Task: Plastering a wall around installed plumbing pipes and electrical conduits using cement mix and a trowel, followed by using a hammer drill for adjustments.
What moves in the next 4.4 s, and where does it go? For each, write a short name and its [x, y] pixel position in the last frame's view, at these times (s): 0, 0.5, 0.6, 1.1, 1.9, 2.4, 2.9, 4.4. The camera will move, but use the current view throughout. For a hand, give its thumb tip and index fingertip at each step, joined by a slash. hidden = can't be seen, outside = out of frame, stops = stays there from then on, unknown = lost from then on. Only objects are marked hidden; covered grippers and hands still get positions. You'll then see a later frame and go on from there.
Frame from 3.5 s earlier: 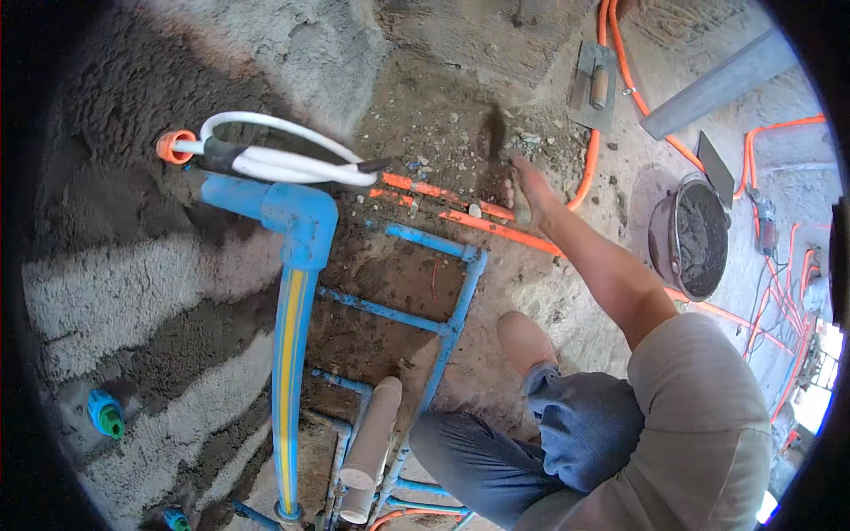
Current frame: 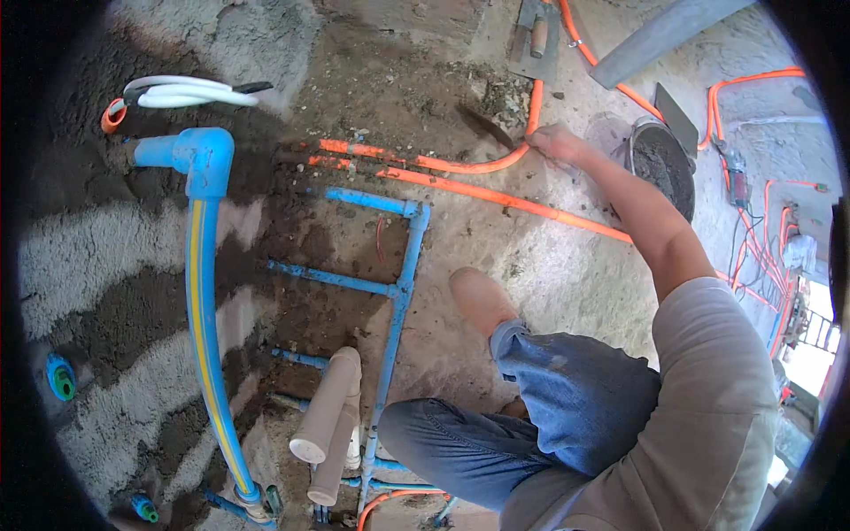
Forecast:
pointed steel trowel: [491, 129] [496, 169] [485, 203] [620, 295] hidden hidden [628, 287] [628, 287]
black bucket of cement mix: [661, 173] [661, 173] [661, 173] [661, 173] [661, 173] [654, 191] [705, 318] hidden
right hand: [530, 144]/[536, 155] [526, 173]/[528, 179] [524, 226]/[523, 228] [618, 332]/[623, 327] [647, 246]/[633, 241] [636, 236]/[630, 234] [675, 350]/[677, 348] [794, 295]/[787, 286]

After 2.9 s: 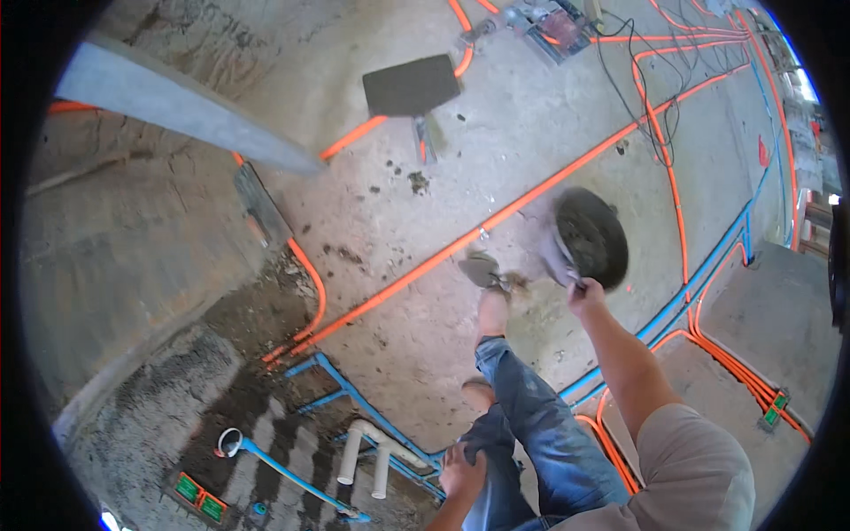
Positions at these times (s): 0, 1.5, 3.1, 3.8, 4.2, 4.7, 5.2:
grey and red hammer drill: [547, 24] [556, 12] outside [196, 463] [205, 372] [206, 308] [195, 307]
left hand: [486, 451]/[467, 442] [566, 78]/[555, 81] outside [288, 427]/[289, 418] [238, 336]/[237, 322] [220, 296]/[211, 280] [209, 300]/[198, 285]
right hand: [582, 278]/[579, 278] [691, 166]/[676, 151] [394, 385]/[430, 381] [203, 507]/[190, 452] [201, 412]/[195, 383] [186, 355]/[185, 349] [172, 360]/[173, 351]

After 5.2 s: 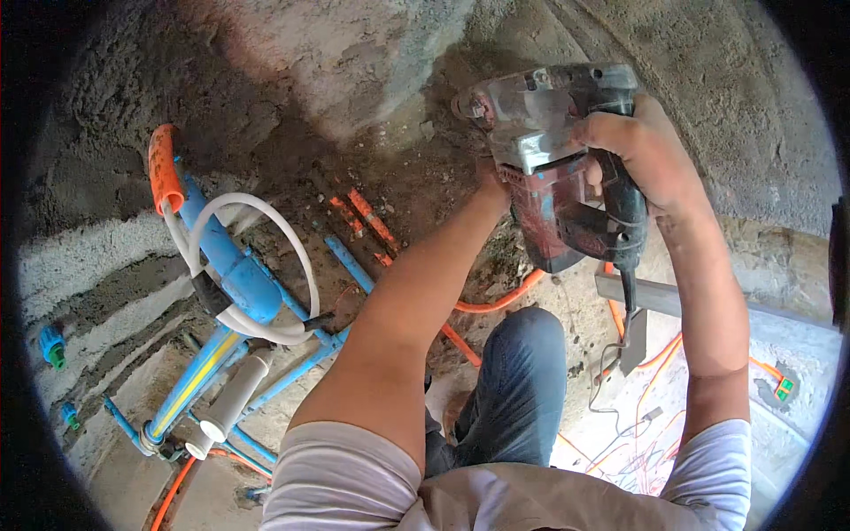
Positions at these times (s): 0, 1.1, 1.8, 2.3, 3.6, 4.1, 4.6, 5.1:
grey and red hammer drill: [554, 153] [548, 168] [535, 164] [534, 226] [452, 232] [474, 239] [499, 205] [488, 252]
left hand: [502, 135]/[529, 123] [527, 131]/[547, 120] [533, 137]/[548, 123] [511, 181]/[516, 177] [416, 181]/[410, 171] [435, 192]/[422, 183] [432, 181]/[437, 172] [434, 199]/[418, 195]
right hand: [586, 132]/[586, 136] [581, 197]/[582, 194] [552, 189]/[554, 193] [579, 262]/[571, 245] [493, 289]/[506, 268] [537, 287]/[535, 263] [568, 227]/[556, 218] [542, 299]/[541, 277]

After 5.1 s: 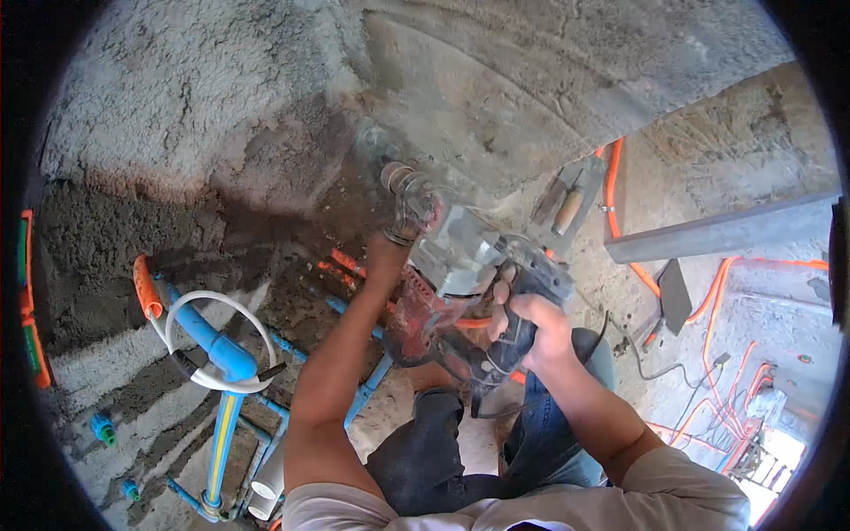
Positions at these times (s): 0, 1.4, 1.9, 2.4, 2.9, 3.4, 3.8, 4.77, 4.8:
grey and red hammer drill: [458, 269] [451, 260] [457, 239] [450, 245] [441, 237] [469, 262] [438, 271] [414, 264] [415, 261]
left hand: [402, 235]/[388, 237] [405, 242]/[402, 232] [413, 225]/[397, 229] [408, 232]/[402, 226] [410, 217]/[419, 205] [423, 227]/[432, 233] [405, 219]/[430, 238] [376, 226]/[383, 233] [378, 222]/[387, 229]
right hand: [506, 303]/[500, 279] [521, 296]/[507, 267] [527, 261]/[515, 246] [519, 269]/[509, 248] [465, 297]/[466, 285] [493, 393]/[488, 370] [471, 388]/[470, 377] [441, 368]/[435, 350] [440, 365]/[435, 348]

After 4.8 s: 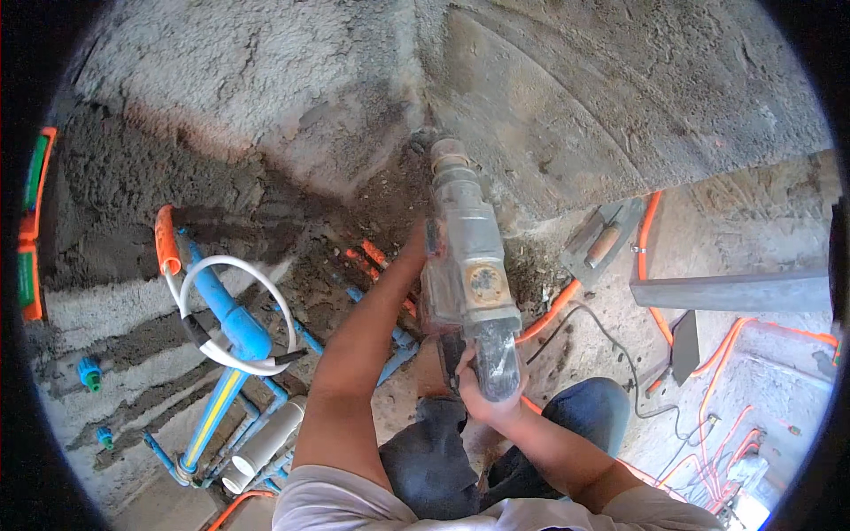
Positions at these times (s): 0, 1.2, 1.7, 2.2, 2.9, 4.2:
grey and red hammer drill: [466, 265] [495, 269] [500, 278] [485, 278] [484, 269] [565, 363]
left hand: [435, 220]/[441, 229] [462, 216]/[460, 217] [461, 228]/[462, 233] [457, 230]/[459, 238] [458, 236]/[450, 224] [549, 318]/[552, 313]
right hand: [470, 368]/[472, 349] [504, 366]/[515, 336] [507, 376]/[516, 351] [482, 380]/[487, 356] [487, 350]/[500, 325] [549, 463]/[555, 447]

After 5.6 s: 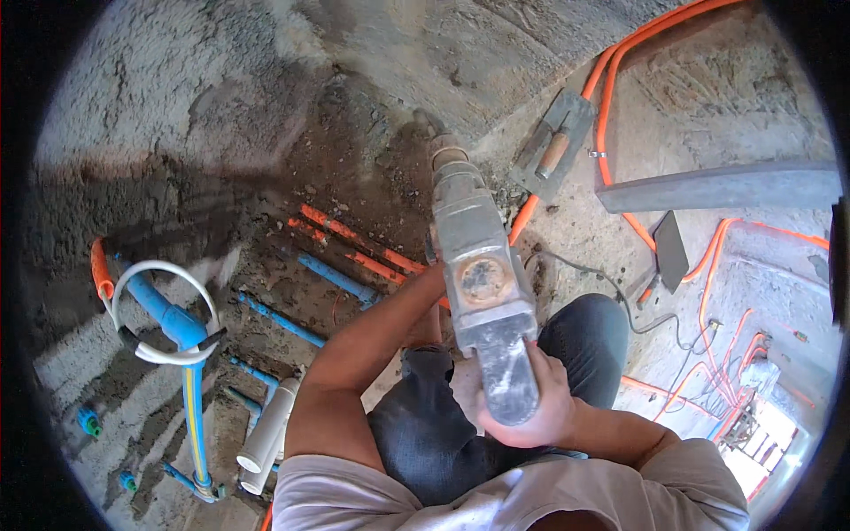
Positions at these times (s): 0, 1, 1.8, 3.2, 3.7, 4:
grey and red hammer drill: [481, 272] [512, 214] [515, 254] [550, 204] [563, 285] [552, 215]
left hand: [476, 235]/[485, 244] [507, 195]/[520, 191] [495, 211]/[509, 207] [517, 206]/[536, 187] [520, 231]/[520, 225] [510, 196]/[507, 186]
right hand: [483, 403]/[496, 358] [539, 291]/[540, 259] [533, 343]/[528, 313] [583, 225]/[568, 186] [601, 384]/[602, 322] [627, 263]/[607, 219]

